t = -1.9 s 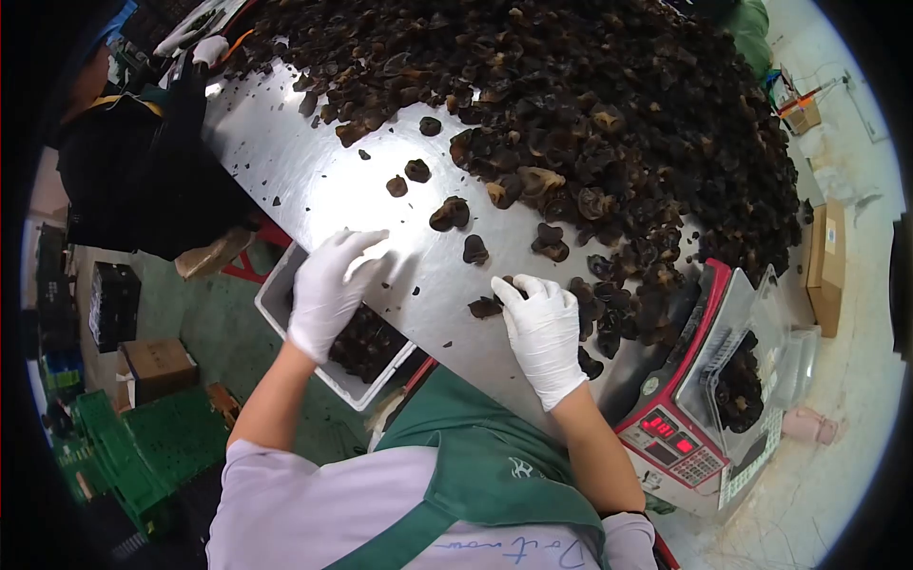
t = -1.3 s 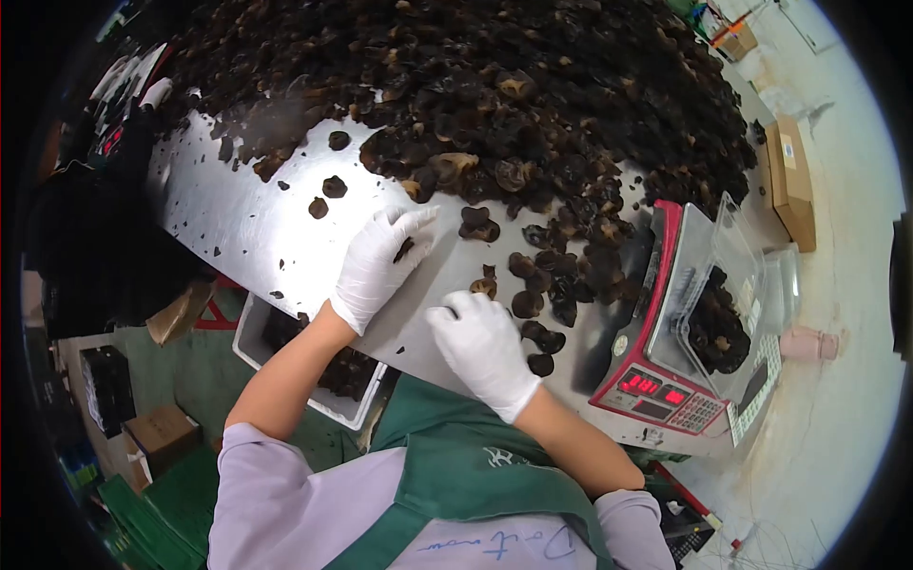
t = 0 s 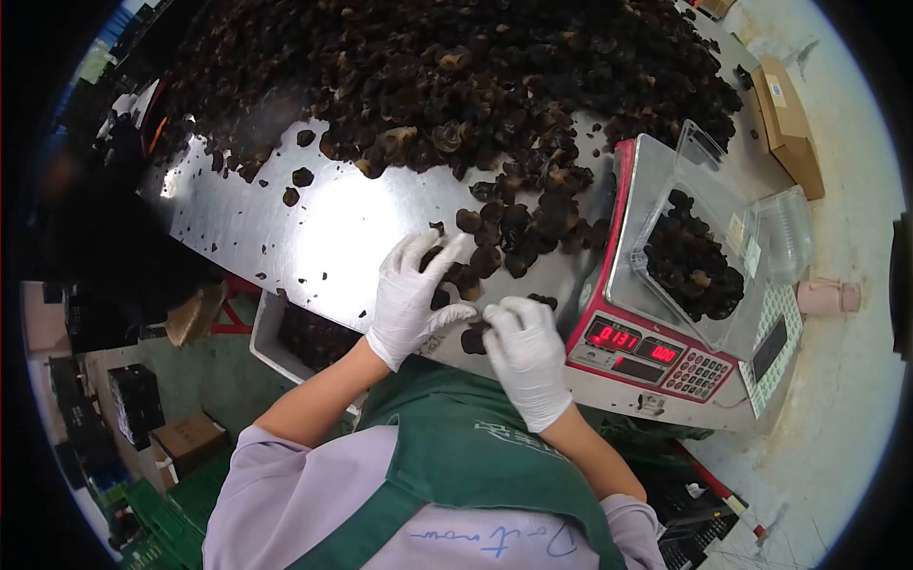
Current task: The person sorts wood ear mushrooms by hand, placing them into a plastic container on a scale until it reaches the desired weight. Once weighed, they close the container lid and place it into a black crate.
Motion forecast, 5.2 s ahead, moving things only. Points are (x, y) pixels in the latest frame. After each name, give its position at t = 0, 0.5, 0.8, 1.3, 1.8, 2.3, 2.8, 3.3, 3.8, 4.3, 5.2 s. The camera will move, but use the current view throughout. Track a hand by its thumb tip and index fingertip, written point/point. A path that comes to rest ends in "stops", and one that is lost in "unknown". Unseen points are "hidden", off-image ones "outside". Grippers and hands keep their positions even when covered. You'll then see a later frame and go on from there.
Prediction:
clear plastic clamshell container: (693, 239) (693, 239) (693, 239) (693, 239) (693, 239) (693, 239) (693, 239) (693, 239) (693, 239) (700, 244) (707, 302)
dark wood ear mushroom piece: (475, 339) (464, 327) (690, 333) hidden hidden hidden hidden hidden hidden hidden hidden
small bunch of wood ear mushrooms: (439, 271) (407, 251) (460, 232) hidden hidden hidden hidden hidden hidden hidden hidden
left hand: (476, 312)/(458, 238) (425, 265)/(425, 252) (486, 243)/(498, 233) (708, 313)/(726, 199) (673, 295)/(682, 208) (588, 225)/(588, 211) (652, 240)/(671, 216) (690, 283)/(704, 267) (580, 186)/(585, 162) (645, 250)/(635, 239) (645, 379)/(643, 366)
right hand: (488, 331)/(490, 311) (471, 336)/(468, 319) (662, 314)/(687, 297) (755, 283)/(762, 254) (729, 292)/(732, 268) (781, 300)/(772, 285) (774, 290)/(765, 276) (777, 309)/(770, 295) (785, 304)/(775, 286) (799, 248)/(773, 228) (726, 396)/(735, 370)

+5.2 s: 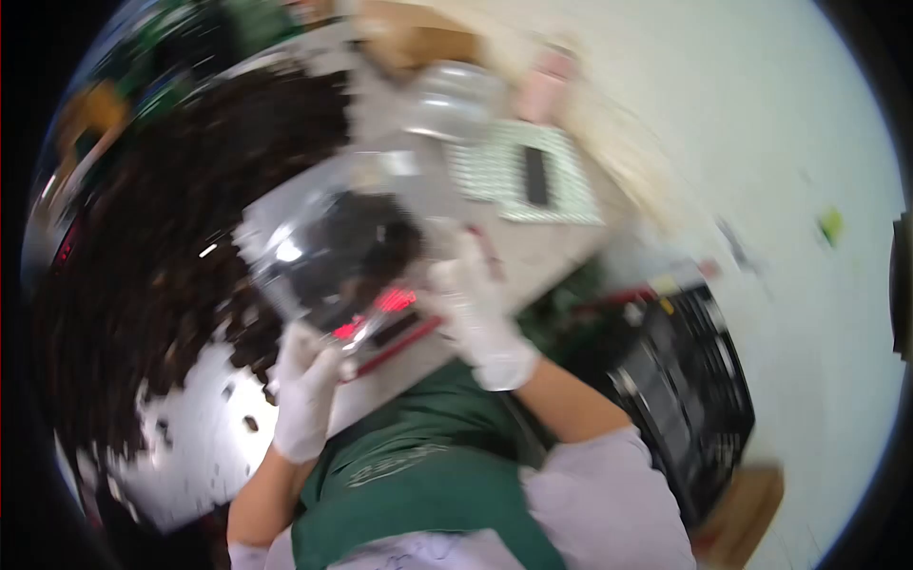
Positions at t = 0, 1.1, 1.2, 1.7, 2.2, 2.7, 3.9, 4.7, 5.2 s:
clear plastic clamshell container: hidden hidden hidden hidden hidden (471, 104) (317, 235) stops
handful of wood ear mushrooms: hidden hidden hidden (255, 304) (276, 290) (256, 285) (311, 256) stops
left hand: (340, 343)/(329, 338) (224, 407)/(220, 395) (226, 422)/(222, 411) (234, 368)/(224, 349) (288, 317)/(287, 296) (267, 296)/(240, 253) (213, 268)/(202, 248) (220, 283)/(220, 276) (177, 460)/(183, 459)
right hand: (412, 279)/(425, 249) (564, 119)/(565, 94) (462, 86)/(455, 67) (472, 118)/(471, 114) (469, 107)/(472, 103) (490, 80)/(496, 85) (332, 226)/(315, 209) (218, 252)/(214, 250) (203, 228)/(204, 225)

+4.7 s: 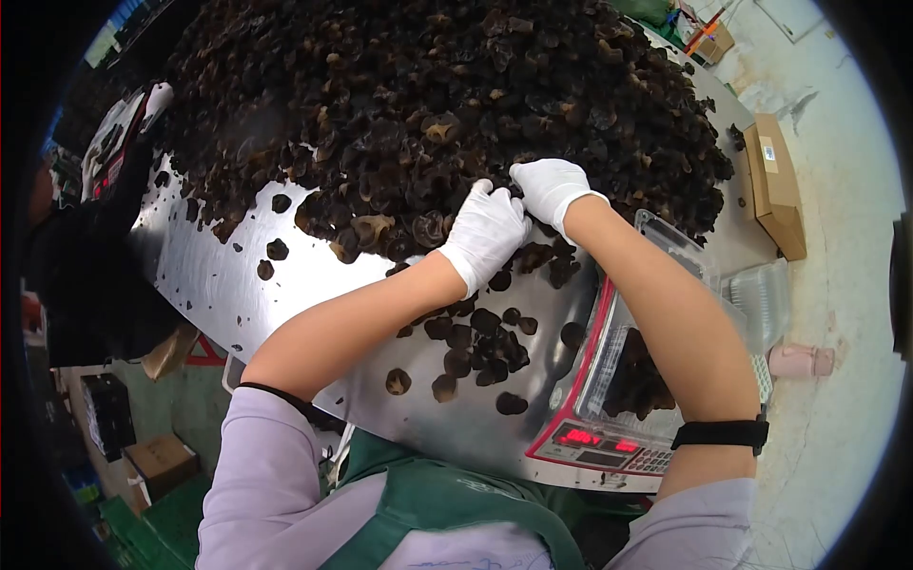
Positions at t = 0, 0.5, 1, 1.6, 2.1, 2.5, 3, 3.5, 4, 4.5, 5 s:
handful of wood ear mushrooms: hidden hidden (406, 250) (421, 248) (392, 240) (450, 260) (670, 388) hidden hidden hidden hidden
small bunch of wood ear mushrooms: (499, 352) (499, 352) (499, 352) (494, 344) (526, 365) (719, 407) (695, 394) hidden hidden hidden hidden
small bunch of wood ear mushrooms: hidden hidden hidden hidden hidden hidden hidden hidden hidden (507, 397) (408, 376)
left hand: (508, 230)/(513, 221) (281, 369)/(284, 362) (381, 284)/(392, 230) (431, 226)/(430, 215) (370, 203)/(384, 196) (435, 197)/(465, 202) (673, 412)/(694, 380) (633, 456)/(681, 357) (641, 429)/(661, 368) (512, 406)/(529, 387) (423, 395)/(427, 371)
right hand: (531, 195)/(525, 183) (615, 231)/(613, 223) (627, 452)/(632, 439) (483, 361)/(481, 344) (524, 414)/(520, 397) (716, 415)/(733, 408) (697, 418)/(721, 389) (666, 422)/(706, 375) (667, 420)/(700, 385) (708, 445)/(717, 430) (702, 449)/(708, 433)

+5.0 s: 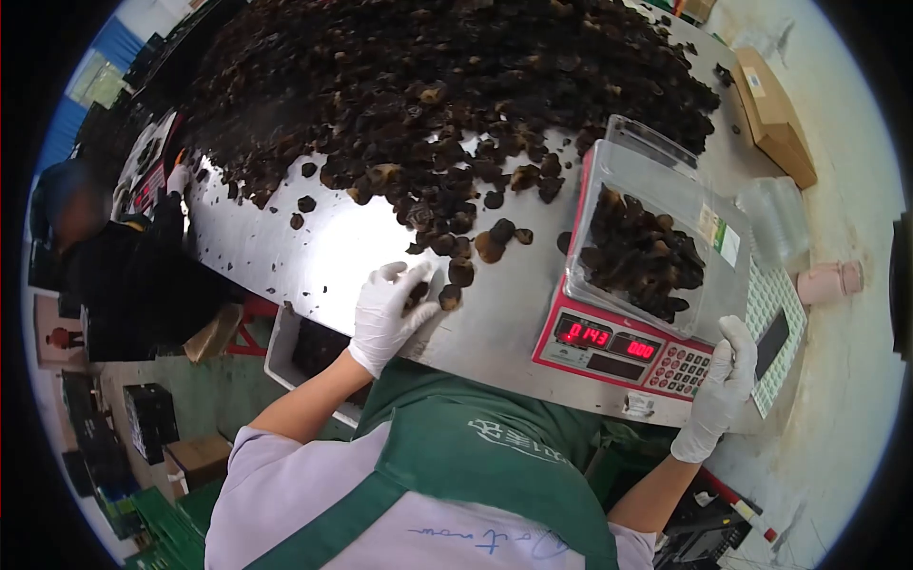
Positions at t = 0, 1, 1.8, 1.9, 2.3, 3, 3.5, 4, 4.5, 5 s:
clear plastic clamshell container: (642, 232) (642, 232) (642, 232) (642, 232) (642, 232) (638, 229) (643, 258) (648, 263) (717, 448) hidden
small bunch of wood ear mushrooms: (418, 292) (444, 286) (646, 231) (646, 231) hidden hidden hidden hidden hidden hidden
left hand: (429, 303)/(430, 276) (453, 287)/(455, 270) (579, 210)/(581, 182) (527, 197)/(528, 182) (614, 249)/(623, 189) (585, 206)/(581, 183) (569, 226)/(575, 221) (583, 291)/(579, 282) (600, 457)/(629, 434) (592, 422)/(602, 416)
right hand: (721, 343)/(724, 324) (720, 339)/(725, 323) (738, 336)/(742, 321) (740, 328)/(744, 314) (713, 302)/(719, 281) (741, 185)/(711, 183) (699, 316)/(694, 316) (697, 328)/(697, 331) (730, 509)/(745, 477) outside

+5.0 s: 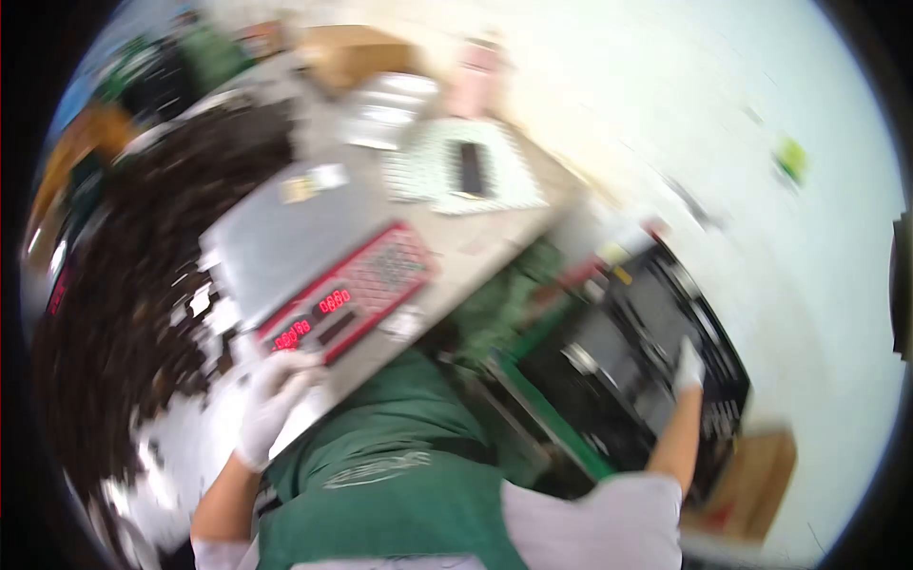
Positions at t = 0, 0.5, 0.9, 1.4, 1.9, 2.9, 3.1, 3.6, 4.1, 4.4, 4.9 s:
clear plastic clamshell container: hidden hidden hidden (382, 112) (268, 230) (250, 251) stops
brown wood ear mushroom cluster: hidden (220, 357) (220, 357) (221, 347) (239, 329) (250, 283) (250, 283) (250, 283) hidden hidden hidden
handful of wood ear mushrooms: hidden hidden (204, 296) (204, 296) (204, 296) (209, 276) (210, 278) (226, 289) (280, 242) (276, 272) (276, 272)
left hand: (310, 378)/(315, 367) (199, 412)/(202, 405) (254, 393)/(243, 372) (234, 353)/(217, 335) (238, 336)/(231, 325) (199, 270)/(194, 262) (221, 285)/(204, 272) (228, 302)/(218, 287) (254, 252)/(246, 222) (188, 260)/(182, 250) (218, 268)/(214, 261)
right hand: (691, 334)/(692, 343) (404, 143)/(394, 130) (399, 125)/(394, 113) (394, 116)/(398, 110) (309, 264)/(290, 256) (305, 270)/(304, 243) (309, 262)/(308, 238) (303, 263)/(299, 246) (307, 265)/(300, 248) (318, 251)/(318, 236) (307, 238)/(307, 225)

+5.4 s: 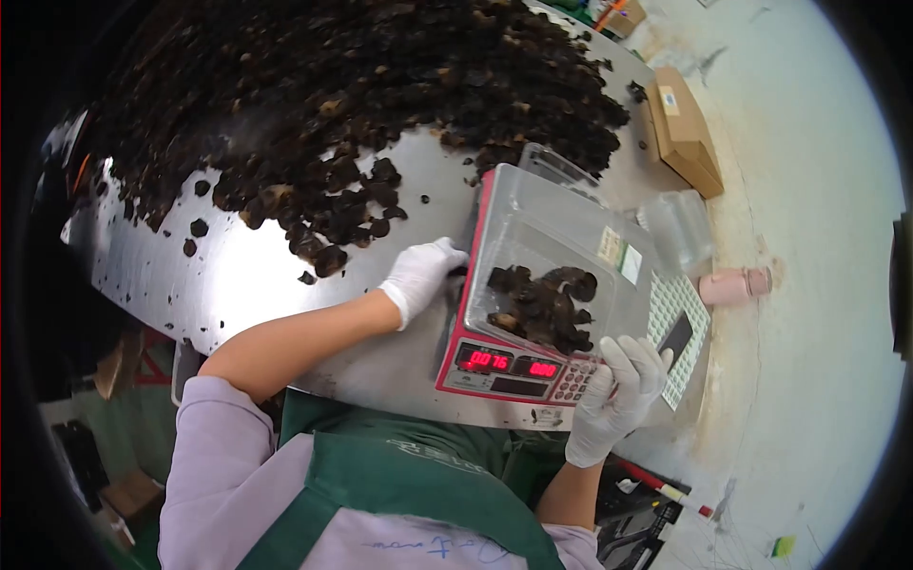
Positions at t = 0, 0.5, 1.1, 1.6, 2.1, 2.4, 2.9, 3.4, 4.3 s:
large wood ear mushroom piece: (458, 269) (552, 279) (602, 309) (587, 321) (601, 308) (600, 312) (578, 318) (588, 319) (573, 299)
left hand: (453, 275)/(463, 261) (542, 280)/(561, 253) (594, 312)/(585, 319) (579, 310)/(571, 326) (590, 305)/(585, 323) (588, 303)/(581, 324) (452, 297)/(444, 312) (253, 383)/(255, 377) (552, 301)/(556, 289)
right hand: (600, 362)/(607, 344) (568, 324)/(574, 299) (586, 320)/(615, 305) (576, 323)/(597, 307) (592, 313)/(613, 302) (586, 316)/(609, 301) (575, 334)/(579, 301) (591, 300)/(593, 302) (570, 318)/(583, 288)

